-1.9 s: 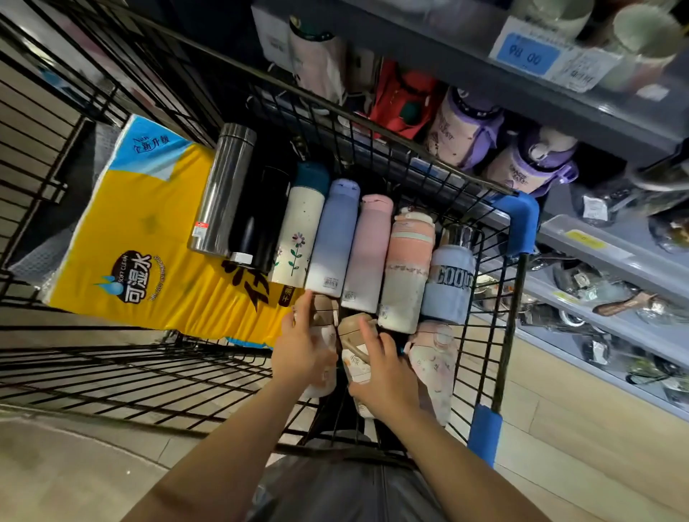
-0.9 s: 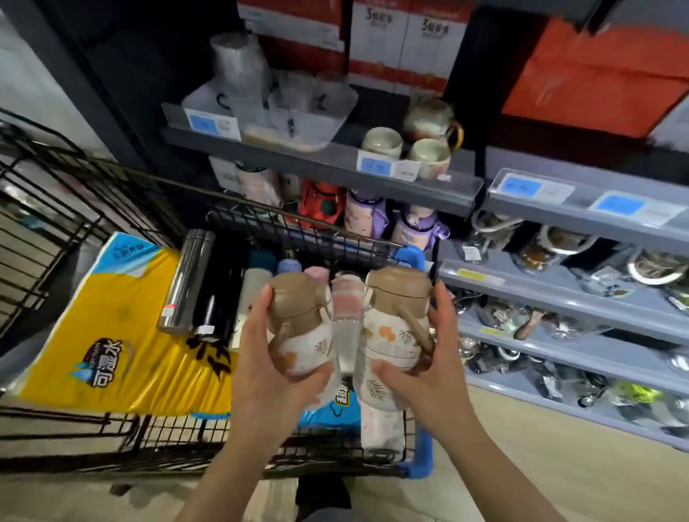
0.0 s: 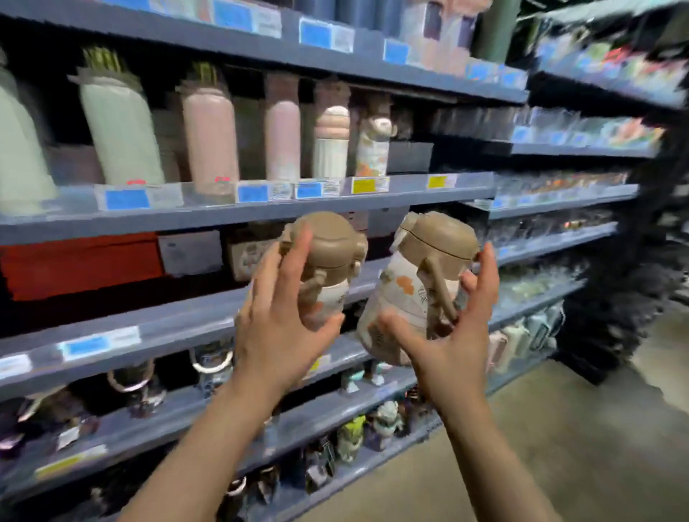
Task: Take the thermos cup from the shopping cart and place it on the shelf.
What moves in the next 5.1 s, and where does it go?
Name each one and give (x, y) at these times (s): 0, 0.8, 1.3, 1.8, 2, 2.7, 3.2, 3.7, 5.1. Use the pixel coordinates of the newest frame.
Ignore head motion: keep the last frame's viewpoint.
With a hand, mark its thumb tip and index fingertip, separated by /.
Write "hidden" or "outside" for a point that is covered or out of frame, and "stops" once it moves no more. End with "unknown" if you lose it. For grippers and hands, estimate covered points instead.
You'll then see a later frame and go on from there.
short leaf-print thermos with brown lid: (321, 274) (462, 146) (445, 132) (419, 143) (410, 150) (408, 152) (408, 156) (408, 156) hidden
short leaf-print thermos with brown lid: (415, 288) (512, 175) (472, 135) (427, 153) (420, 158) (420, 160) (419, 164) (419, 164) hidden
left hand: (340, 318)/(309, 228) (456, 162)/(479, 133) (439, 149)/(469, 120) (430, 152)/(427, 114) (420, 164)/(418, 120) (419, 160)/(424, 119) (437, 172)/(428, 148) (359, 228)/(345, 222) outside
right hand: (380, 317)/(479, 243) (493, 176)/(560, 155) (471, 140)/(519, 123) (432, 155)/(463, 121) (426, 164)/(452, 127) (425, 164)/(451, 130) (447, 163)/(461, 141) (372, 213)/(365, 199) outside

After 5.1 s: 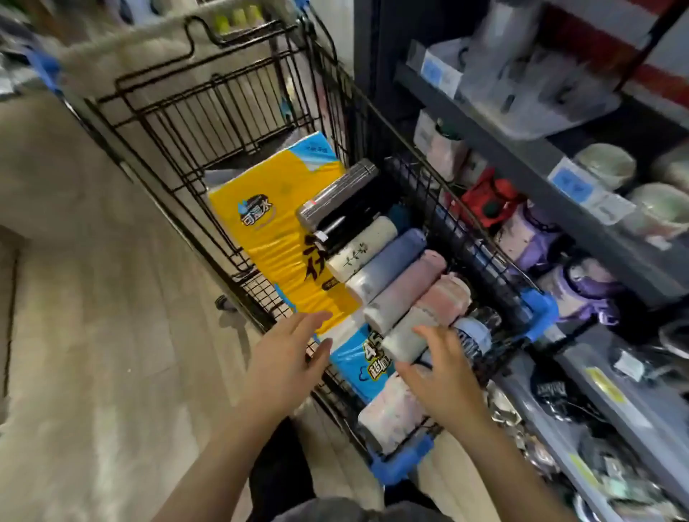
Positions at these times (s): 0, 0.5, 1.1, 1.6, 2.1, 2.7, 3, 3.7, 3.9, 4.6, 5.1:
short pink floral thermos with handle: (393, 412) (393, 412) (406, 392) (405, 390) (408, 352) (379, 296) (379, 291) (419, 330) (498, 469) hidden hidden
stainless steel thermos: (337, 194) (337, 194) (337, 194) (337, 194) (337, 194) (342, 188) (332, 192) (371, 211) (434, 299) outside outside
left hand: (330, 338)/(329, 320) (314, 329)/(322, 318) (304, 344)/(317, 323) (306, 338)/(316, 321) (327, 253)/(337, 236) (345, 206)/(340, 181) (335, 210)/(336, 176) (357, 248)/(382, 195) (412, 334)/(440, 265) outside outside
right hand: (396, 362)/(408, 329) (361, 386)/(401, 370) (373, 394)/(416, 364) (376, 396)/(418, 366) (376, 350)/(427, 317) (349, 284)/(395, 261) (347, 277)/(397, 255) (380, 314)/(469, 292) (442, 442)/(613, 483) unknown

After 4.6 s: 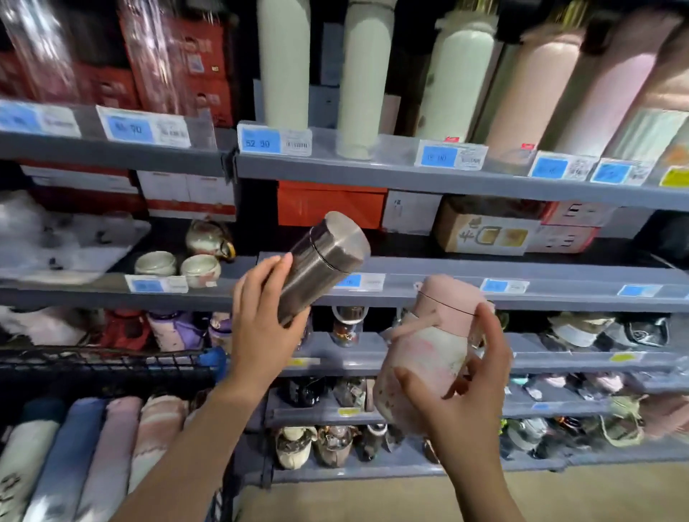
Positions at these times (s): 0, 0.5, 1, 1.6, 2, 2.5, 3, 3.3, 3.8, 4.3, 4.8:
short pink floral thermos with handle: (431, 353) (432, 255) (426, 258) (418, 271) (420, 278) (419, 269) (499, 275) (661, 301) outside outside outside
stainless steel thermos: (312, 271) (328, 235) (310, 228) (292, 227) stops
left hand: (305, 308)/(285, 253) (312, 255)/(310, 214) (319, 242)/(296, 209) (311, 234)/(278, 208) (310, 239)/(279, 215) (308, 243)/(275, 214) (400, 279)/(398, 264) (537, 287)/(535, 281) outside outside outside
right hand: (400, 381)/(471, 307) (410, 285)/(463, 229) (406, 284)/(450, 231) (398, 293)/(441, 242) (398, 301)/(441, 250) (398, 293)/(443, 243) (470, 297)/(526, 250) (618, 317)/outside outside outside outside

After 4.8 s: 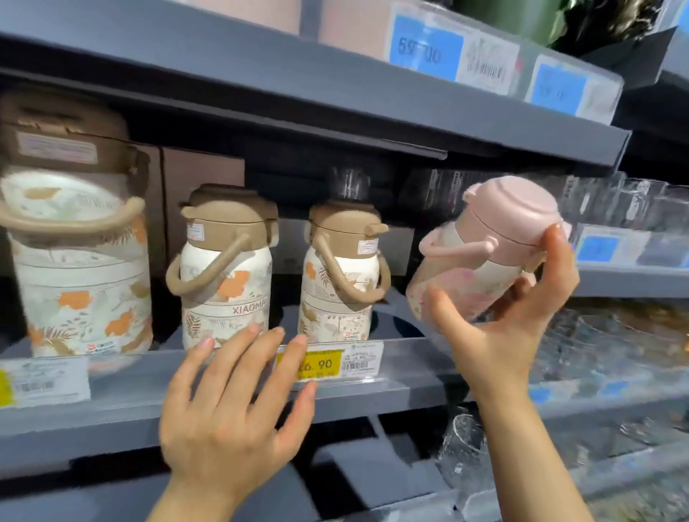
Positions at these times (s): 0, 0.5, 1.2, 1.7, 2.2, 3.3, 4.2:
short pink floral thermos with handle: (482, 258) (449, 286) (450, 281) (468, 286) (479, 289) hidden hidden
left hand: (299, 365)/(292, 333) (292, 366)/(289, 328) (291, 368)/(286, 328) (289, 377)/(281, 324) (271, 452)/(263, 382) unknown
right hand: (438, 287)/(541, 227) (428, 308)/(475, 225) (442, 271)/(477, 215) (448, 305)/(483, 237) (408, 386)/(410, 339) unknown

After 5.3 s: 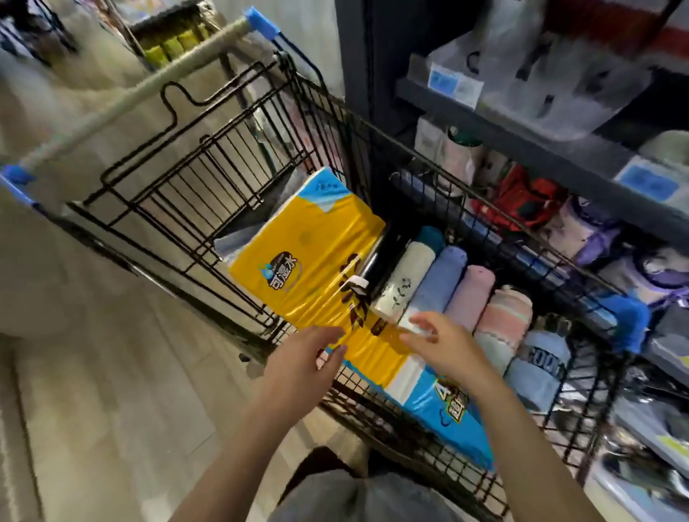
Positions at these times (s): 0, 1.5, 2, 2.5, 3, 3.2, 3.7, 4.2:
black thermos: (382, 258) (355, 226) (323, 219) (324, 221) (321, 219) (321, 221) (330, 216) (528, 312)
cream thermos with teal lid: (407, 274) (407, 274) (406, 270) (410, 261) (368, 272) (367, 275) (386, 269) outside
left hand: (345, 343)/(346, 328) (356, 257)/(357, 218) (320, 247)/(323, 217) (312, 271)/(328, 233) (303, 267)/(321, 230) (308, 272)/(322, 232) (323, 264)/(338, 219) (500, 369)/(526, 302)
right hand: (401, 332)/(405, 319) (395, 296)/(406, 289) (389, 273)/(422, 277) (380, 272)/(415, 243) (351, 281)/(384, 248) (348, 286)/(382, 251) (365, 279)/(415, 242) (589, 430)/outside

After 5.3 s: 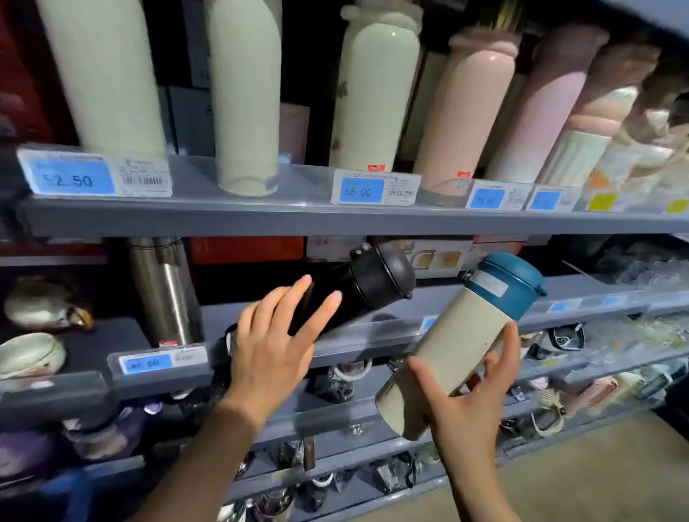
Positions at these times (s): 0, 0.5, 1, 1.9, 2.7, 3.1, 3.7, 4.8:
black thermos: (334, 296) (369, 275) (372, 274) (303, 273) (287, 277) (287, 277) (287, 282) (292, 281)
cream thermos with teal lid: (461, 342) (483, 317) (470, 280) (384, 275) (374, 276) (370, 275) (369, 275) (379, 279)
left hand: (300, 337)/(332, 286) (342, 301)/(369, 263) (354, 295)/(368, 257) (324, 287)/(281, 259) (302, 296)/(259, 260) (302, 298)/(272, 266) (298, 304)/(274, 270) outside
right hand: (411, 366)/(509, 323) (441, 328)/(524, 312) (434, 281)/(501, 283) (355, 290)/(404, 254) (350, 294)/(394, 254) (345, 294)/(392, 257) (342, 303)/(394, 258) (298, 485)/(299, 466)

